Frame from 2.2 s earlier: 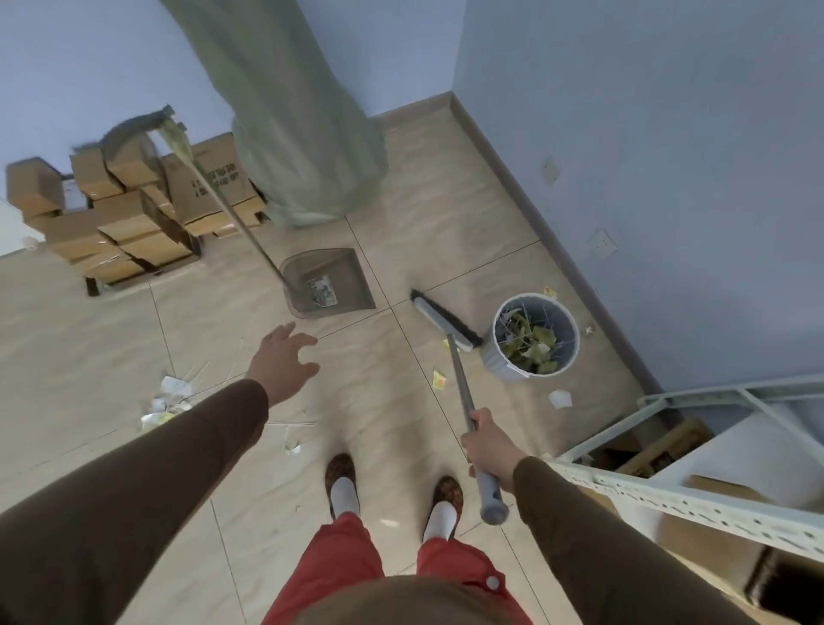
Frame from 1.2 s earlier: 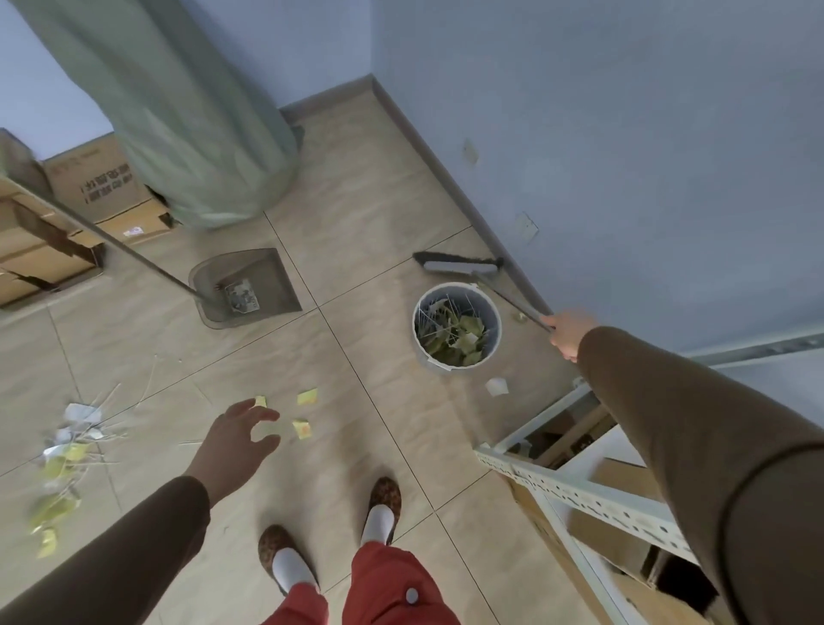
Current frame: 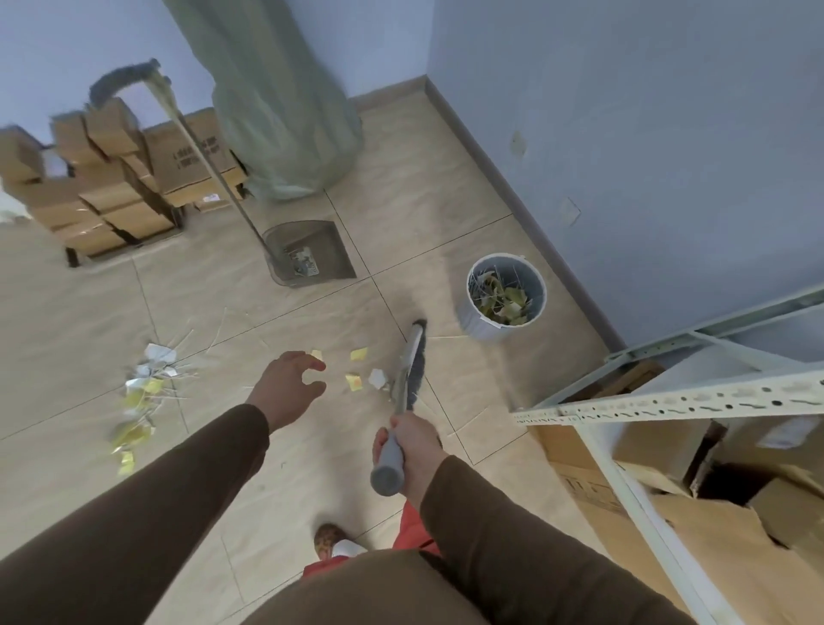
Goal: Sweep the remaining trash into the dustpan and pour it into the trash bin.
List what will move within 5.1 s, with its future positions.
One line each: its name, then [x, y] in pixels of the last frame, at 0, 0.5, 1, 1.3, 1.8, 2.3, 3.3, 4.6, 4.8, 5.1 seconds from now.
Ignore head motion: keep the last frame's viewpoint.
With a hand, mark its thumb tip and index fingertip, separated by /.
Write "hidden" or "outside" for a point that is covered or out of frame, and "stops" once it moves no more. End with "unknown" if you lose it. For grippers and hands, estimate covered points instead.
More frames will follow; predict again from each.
gray broom: [404, 393] [412, 407] [337, 476] [344, 476] [346, 489] [331, 457] [342, 457] [72, 400] [12, 342] outside
left hand: [322, 387]/[324, 371] [245, 453]/[249, 432] [224, 485]/[228, 463] [219, 488]/[222, 467] [197, 506]/[201, 484] [159, 494]/[165, 473] [224, 476]/[225, 459] outside outside outside
right hand: [391, 422]/[386, 419] [403, 454]/[411, 430] [387, 542]/[376, 505] [396, 545]/[386, 503] [385, 533]/[385, 473] [377, 501]/[370, 464] [372, 502]/[371, 471] [119, 439]/[122, 401] [65, 364]/[68, 345] [56, 338]/[51, 334]

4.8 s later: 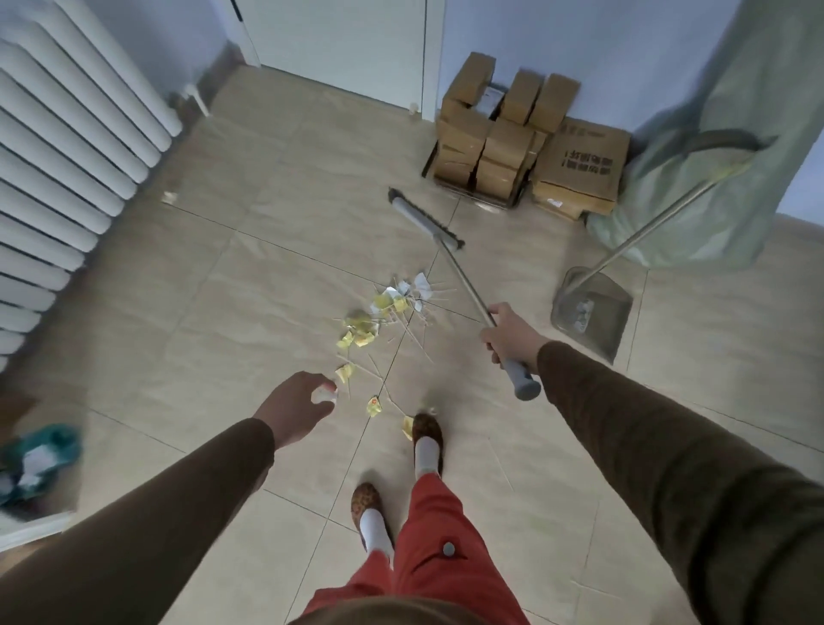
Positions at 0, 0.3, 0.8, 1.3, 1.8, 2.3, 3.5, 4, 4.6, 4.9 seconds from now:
gray broom: [466, 283] [428, 241] [498, 397] [302, 478] [357, 500] [441, 602] [681, 507] [692, 428] [558, 345] [609, 362]
pile of yellow and white scraps: [382, 312] [382, 312] [384, 361] [347, 462] [368, 460] [456, 354] stops
left hand: [328, 406]/[334, 392] [323, 382]/[328, 368] [315, 409]/[320, 394] [248, 492]/[254, 469] [250, 530]/[257, 505] [313, 569]/[319, 547] [510, 550]/[508, 532] [480, 472]/[481, 459] [425, 357]/[427, 353] [505, 318]/[510, 315]
right hand: [488, 335]/[488, 313] [463, 283]/[454, 271] [572, 459]/[550, 433] [336, 533]/[333, 509] [398, 519]/[387, 527] outside [750, 536]/[710, 507] [787, 476]/[740, 436] [585, 396]/[565, 384] [651, 439]/[634, 397]

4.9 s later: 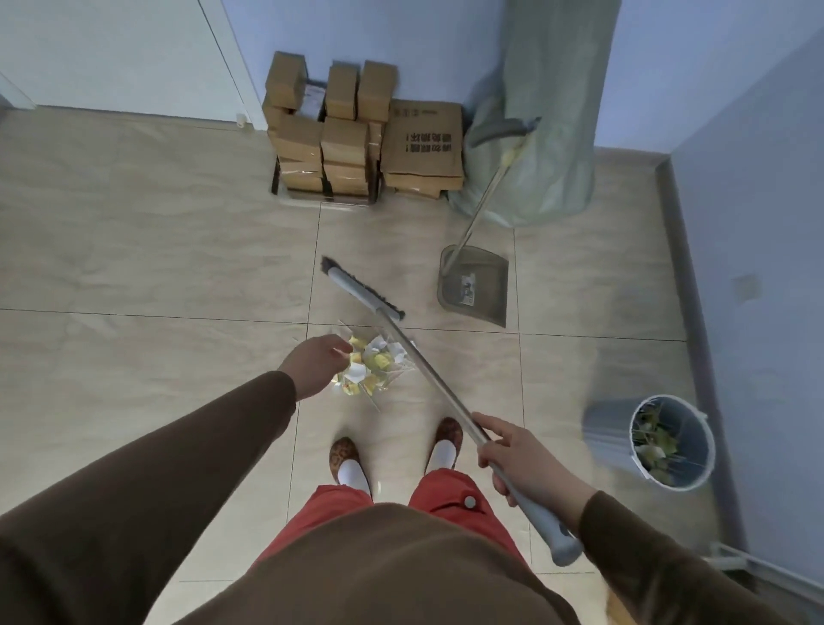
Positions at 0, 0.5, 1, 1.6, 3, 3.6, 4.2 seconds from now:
gray broom: [438, 384] [536, 349] [510, 385] [455, 470] [385, 572] [351, 457] [373, 543]
long-handled dustpan: [471, 280] [538, 251] [533, 261] [301, 384] [274, 562] [244, 558] [237, 565]
pile of yellow and white scraps: [369, 365] [369, 365] [369, 365] [369, 365] [279, 547] [242, 547] [235, 566]
left hand: [343, 363]/[351, 354] [541, 137]/[528, 82] [496, 202]/[481, 197] [125, 406]/[120, 396] [213, 515]/[213, 510] [147, 552]/[153, 549] [152, 549]/[143, 563]
right hand: [486, 449]/[466, 412] [594, 438]/[578, 396] [568, 473]/[541, 430] [480, 538]/[474, 493] [417, 592]/[411, 590] [372, 489]/[363, 472] [425, 588]/[408, 554]

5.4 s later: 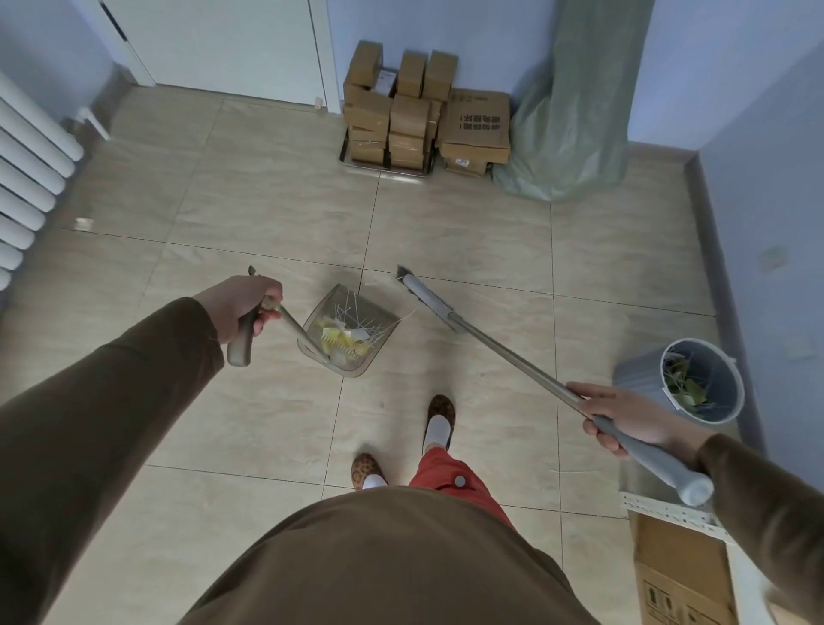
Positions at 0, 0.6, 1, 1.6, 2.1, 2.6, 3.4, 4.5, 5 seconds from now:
gray broom: [525, 369] [539, 416] [541, 382] [548, 284] [577, 406] [595, 404] [591, 451] [592, 356] [560, 362]
long-handled dustpan: [341, 334] [305, 346] [328, 277] [345, 245] [327, 313] [355, 304] [360, 351] [374, 312] [407, 395]
pile of yellow and white scraps: [344, 338] [305, 350] [330, 277] [347, 242] [329, 318] [362, 306] [362, 360] [377, 319] [418, 404]
left hand: [278, 303]/[280, 302] [250, 289]/[247, 288] [269, 229]/[264, 229] [276, 195]/[275, 195] [274, 257]/[270, 256] [297, 234]/[290, 232] [296, 283]/[294, 282] [304, 266]/[307, 267] [339, 342]/[341, 341]
right hand: [583, 405]/[565, 386] [581, 437]/[566, 427] [590, 398]/[570, 391] [585, 301]/[571, 293] [638, 435]/[616, 416] [659, 438]/[635, 426] [656, 486]/[630, 469] [642, 386]/[622, 370] [582, 398]/[577, 383]

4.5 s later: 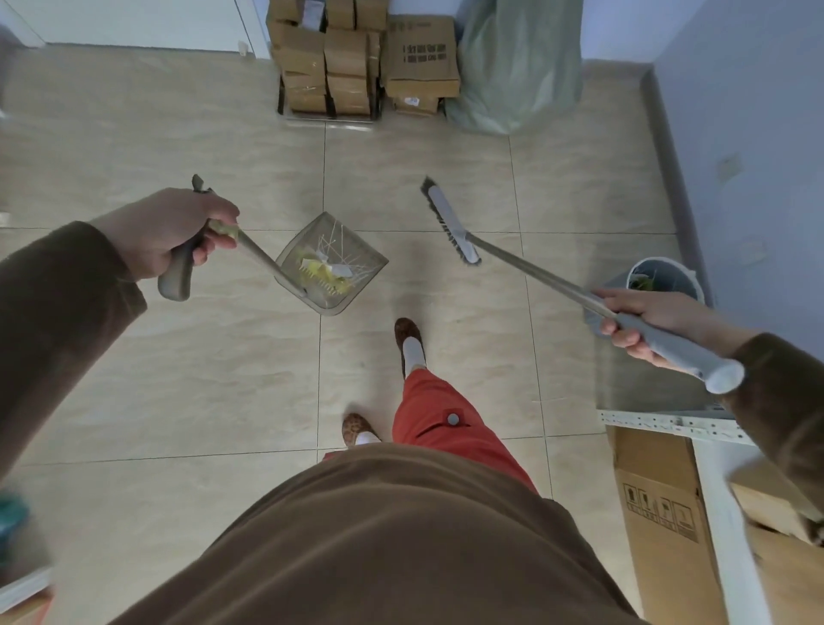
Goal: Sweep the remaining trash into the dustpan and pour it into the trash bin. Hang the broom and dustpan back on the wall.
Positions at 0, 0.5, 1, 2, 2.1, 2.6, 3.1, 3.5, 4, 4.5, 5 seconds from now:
gray broom: [554, 281] [525, 293] [508, 391] [494, 484] [512, 484] [589, 481] [681, 493] [700, 505] [702, 501] [711, 489] [740, 411]
long-handled dustpan: [324, 265] [372, 347] [433, 386] [392, 454] [393, 456] [442, 408] [771, 339] outside outside outside outside
pile of yellow and white scraps: [324, 271] [372, 351] [435, 388] [396, 457] [393, 460] [441, 411] [771, 339] outside [645, 301] stops
left hand: [236, 223]/[240, 225] [290, 302]/[293, 301] [358, 363]/[358, 363] [336, 422]/[330, 419] [337, 423]/[326, 424] [385, 406]/[379, 399] [614, 376]/[639, 354] [677, 398]/[705, 400] [627, 383]/[650, 380] [637, 371]/[657, 371] [694, 282]/[715, 269]
right hand: [604, 302]/[584, 291] [549, 325]/[543, 312] [533, 444]/[525, 429] [545, 539]/[532, 518] [558, 537]/[547, 516] [608, 505]/[610, 520] [699, 503]/[699, 511] [710, 519]/[711, 531] [711, 521]/[712, 537] [722, 503]/[719, 520] [760, 413]/[757, 427]

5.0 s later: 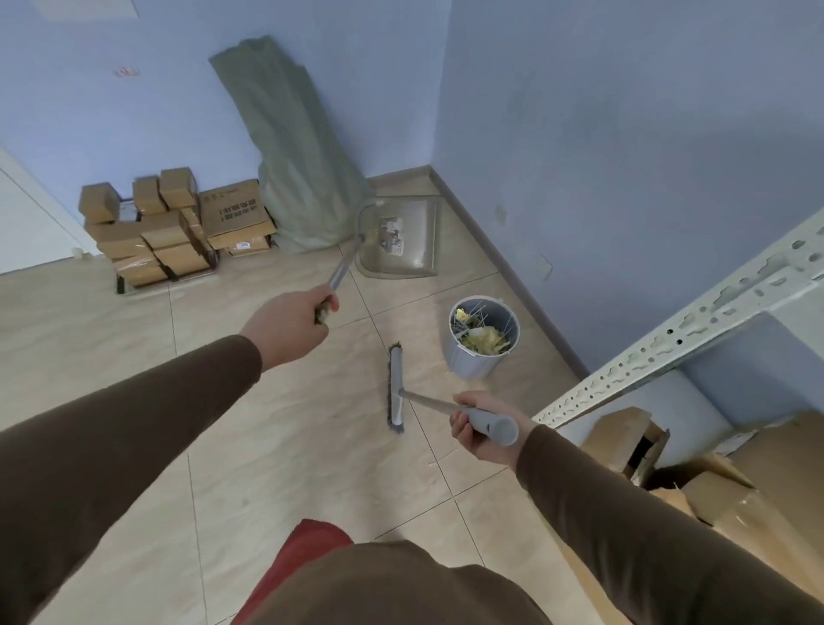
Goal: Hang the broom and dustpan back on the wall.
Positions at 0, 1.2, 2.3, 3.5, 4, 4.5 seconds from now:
gray broom: [435, 405] [487, 27] outside outside outside outside
long-handled dustpan: [390, 238] [363, 111] outside outside outside outside
left hand: [318, 324]/[333, 309] outside outside outside outside outside
right hand: [450, 400]/[451, 413] outside outside outside outside outside

